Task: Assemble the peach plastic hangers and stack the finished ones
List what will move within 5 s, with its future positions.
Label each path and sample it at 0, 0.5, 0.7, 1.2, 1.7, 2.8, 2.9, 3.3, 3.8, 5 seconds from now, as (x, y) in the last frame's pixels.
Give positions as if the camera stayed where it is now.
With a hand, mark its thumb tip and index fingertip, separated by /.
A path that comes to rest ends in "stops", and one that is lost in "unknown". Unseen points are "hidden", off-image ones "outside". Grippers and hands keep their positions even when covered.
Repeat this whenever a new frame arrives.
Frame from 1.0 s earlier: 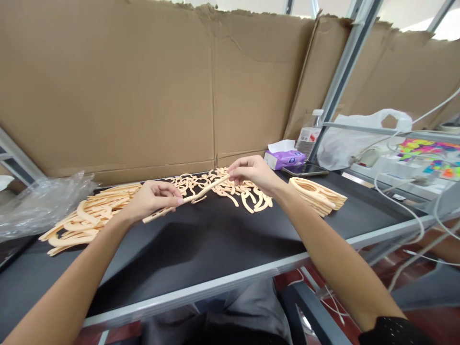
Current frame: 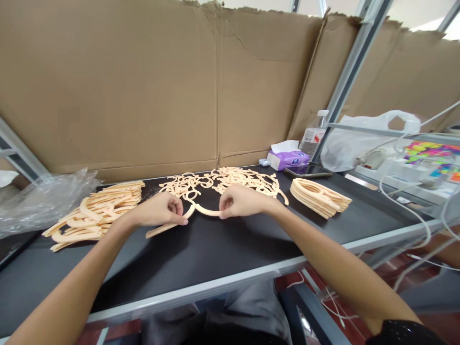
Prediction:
left hand: (190, 223)/(179, 221) (185, 214)/(175, 214) (184, 214)/(175, 215) (185, 213)/(176, 214) (185, 214)/(175, 215) (183, 214)/(173, 215) (184, 215)/(173, 215) (183, 215)/(174, 216) (185, 218)/(178, 217) (186, 264)/(192, 233)
right hand: (223, 217)/(223, 216) (218, 209)/(217, 211) (217, 208)/(216, 211) (217, 208)/(216, 210) (218, 208)/(217, 210) (216, 208)/(215, 210) (216, 208)/(214, 210) (216, 209)/(215, 211) (207, 211)/(205, 209) (195, 272)/(193, 231)

